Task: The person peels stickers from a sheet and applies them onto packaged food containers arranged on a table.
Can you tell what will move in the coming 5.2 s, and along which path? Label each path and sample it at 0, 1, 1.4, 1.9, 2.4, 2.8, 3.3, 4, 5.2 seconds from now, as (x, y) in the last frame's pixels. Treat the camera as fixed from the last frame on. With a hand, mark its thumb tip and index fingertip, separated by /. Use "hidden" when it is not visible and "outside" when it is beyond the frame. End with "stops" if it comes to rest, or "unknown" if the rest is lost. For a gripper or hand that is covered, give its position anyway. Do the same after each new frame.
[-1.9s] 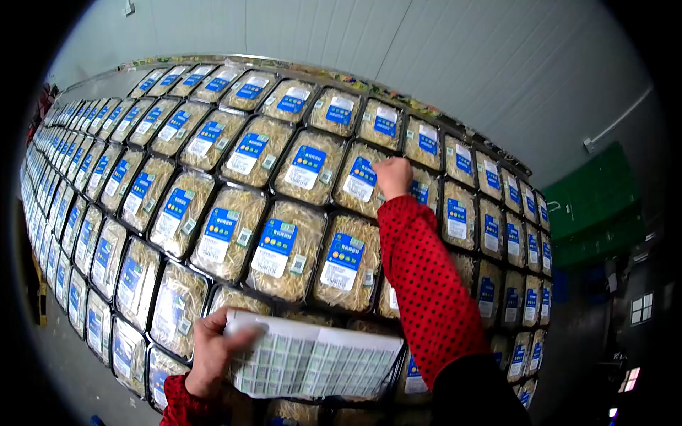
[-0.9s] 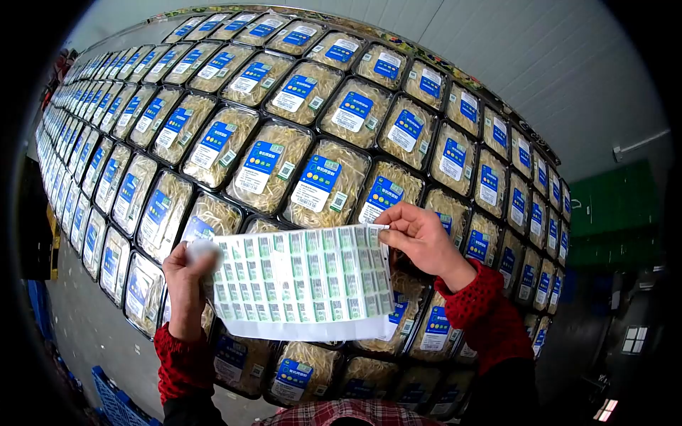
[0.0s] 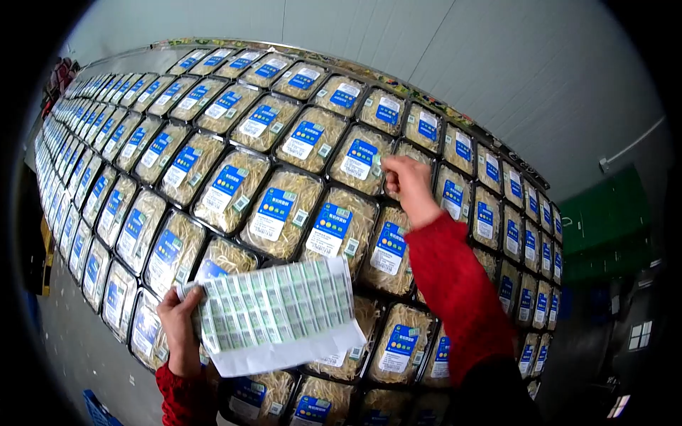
white sheet of green stickers: (279, 314) (304, 400) outside outside (580, 396) (592, 360) (594, 299) (584, 231) (569, 201)
left hand: (196, 288)/(197, 288) (199, 375)/(193, 371) outside outside (584, 383)/(583, 382) (595, 352)/(594, 352) (595, 293)/(593, 293) (585, 241)/(583, 243) (581, 208)/(580, 211)
right hand: (383, 165)/(383, 169) (389, 289)/(377, 272) outside outside (582, 395)/(583, 389) (593, 350)/(595, 346) (594, 280)/(594, 279) (581, 212)/(581, 211) (570, 202)/(568, 203)

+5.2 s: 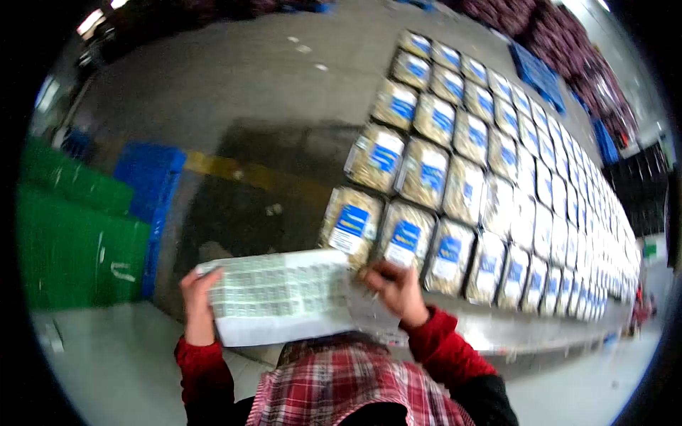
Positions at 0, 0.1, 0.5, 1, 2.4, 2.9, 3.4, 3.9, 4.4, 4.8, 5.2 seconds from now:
white sheet of green stickers: (280, 296) (269, 282) (251, 244) (257, 245) (339, 290) (424, 300) (482, 295) (491, 303) (471, 302) (483, 303) (508, 307)
left hand: (220, 273)/(219, 268) (204, 264)/(205, 259) (190, 225)/(192, 222) (196, 221)/(198, 219) (276, 246)/(279, 238) (380, 253)/(383, 247) (464, 267)/(466, 259) (483, 269)/(483, 264) (453, 256)/(452, 250) (468, 258)/(466, 252) (498, 266)/(498, 262)
right hand: (370, 274)/(369, 272) (393, 243)/(390, 246) (358, 207)/(357, 213) (368, 209)/(370, 213) (460, 239)/(469, 229) (500, 253)/(506, 239) (499, 290)/(501, 268) (503, 286)/(508, 279) (536, 267)/(531, 268) (527, 264)/(529, 267) (544, 271)/(548, 268)

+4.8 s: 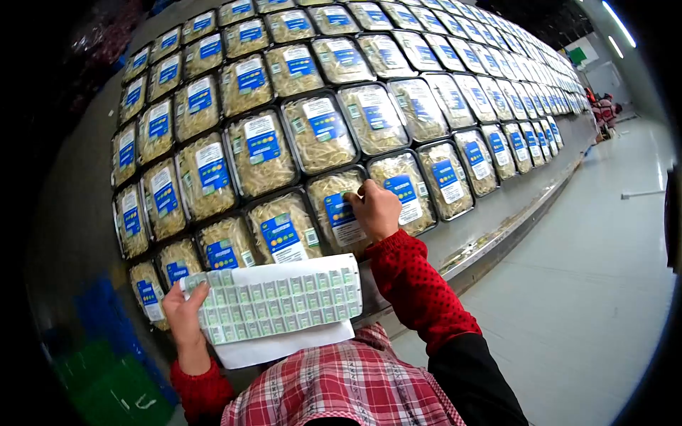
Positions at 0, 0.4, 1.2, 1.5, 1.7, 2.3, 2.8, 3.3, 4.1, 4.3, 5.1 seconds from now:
white sheet of green stickers: (277, 309) (312, 301) (425, 261) (439, 251) (446, 237) (511, 203) (540, 181) (524, 190) (525, 189) (527, 187) (553, 165)
left hand: (203, 285)/(201, 277) (230, 279)/(230, 272) (365, 238)/(362, 229) (388, 224)/(387, 219) (401, 211)/(400, 206) (496, 186)/(493, 188) (529, 152)/(522, 164) (498, 153)/(500, 165) (505, 150)/(511, 166) (509, 148)/(514, 163) (543, 129)/(544, 140)
right hand: (356, 192)/(367, 192) (407, 175)/(413, 168) (473, 148)/(477, 135) (476, 142)/(474, 129) (471, 145)/(473, 127) (509, 182)/(510, 171) (533, 157)/(538, 153) (506, 132)/(504, 136) (532, 129)/(535, 124) (536, 131)/(535, 123) (546, 133)/(544, 124)

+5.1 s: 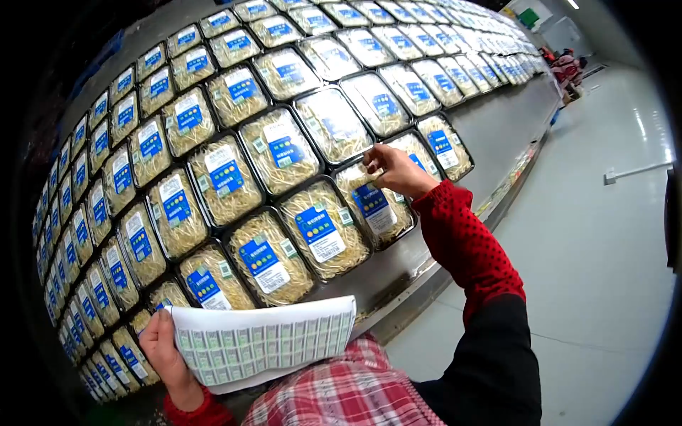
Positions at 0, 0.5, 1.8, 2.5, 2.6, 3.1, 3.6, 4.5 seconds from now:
white sheet of green stickers: (261, 343) (331, 297) (318, 292) (317, 309) (321, 305) (359, 286) (371, 272) (347, 266)
left hand: (162, 311)/(180, 326) (264, 287)/(257, 275) (247, 282)/(248, 277) (278, 280)/(275, 288) (276, 277)/(271, 290) (266, 267)/(280, 286) (291, 262)/(293, 272) (262, 265)/(268, 268)
right hand: (376, 183)/(367, 166) (383, 175)/(374, 160) (362, 263)/(343, 233) (300, 289)/(281, 272) (296, 280)/(284, 266) (384, 190)/(380, 187) (416, 152)/(420, 156) (436, 140)/(439, 135)

